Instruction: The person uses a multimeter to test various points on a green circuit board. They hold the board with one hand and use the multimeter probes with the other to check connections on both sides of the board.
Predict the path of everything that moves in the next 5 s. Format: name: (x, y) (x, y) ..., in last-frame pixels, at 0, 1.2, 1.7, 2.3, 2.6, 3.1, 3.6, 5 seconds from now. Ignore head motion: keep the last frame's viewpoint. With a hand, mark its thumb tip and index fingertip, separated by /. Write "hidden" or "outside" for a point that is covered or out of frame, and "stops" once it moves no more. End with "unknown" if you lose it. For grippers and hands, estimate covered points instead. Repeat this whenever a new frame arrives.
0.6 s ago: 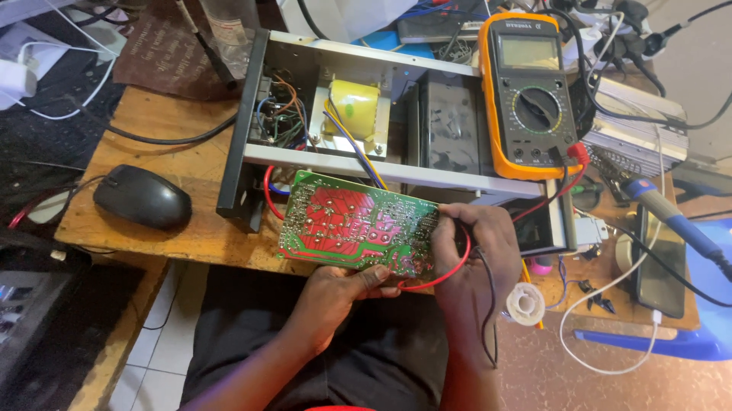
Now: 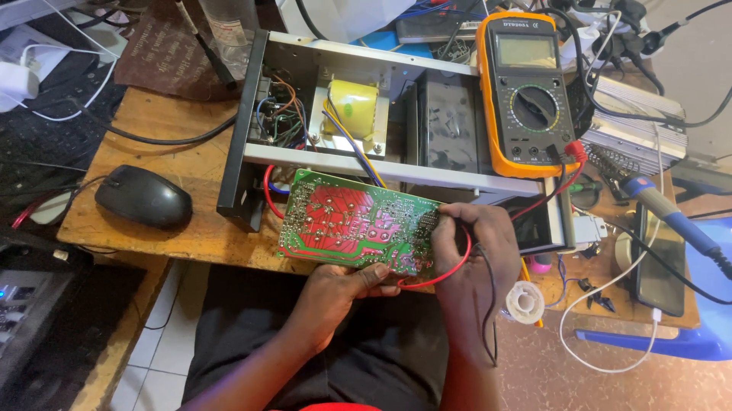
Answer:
green circuit board: (380, 227) (379, 226) (380, 224) (377, 224) (380, 236) (368, 252) (376, 250) (385, 221)
red multimeter probe with lead: (464, 234) (459, 237) (396, 286) (417, 280) (418, 286) (357, 326) (329, 272) (341, 217)
black multimeter probe with lead: (475, 247) (469, 250) (425, 311) (446, 302) (451, 310) (401, 334) (470, 331) (415, 239)
left hand: (386, 269)/(397, 270) (386, 268)/(397, 270) (382, 269)/(392, 273) (377, 273)/(396, 271) (361, 293)/(378, 279) (341, 325)/(342, 305) (320, 276)/(345, 280) (360, 208)/(354, 221)
right hand: (452, 217)/(445, 212) (442, 223)/(435, 217) (384, 278)/(387, 269) (401, 280)/(398, 269) (402, 282)/(401, 270) (346, 331)/(344, 317) (513, 294)/(450, 309) (390, 226)/(401, 228)

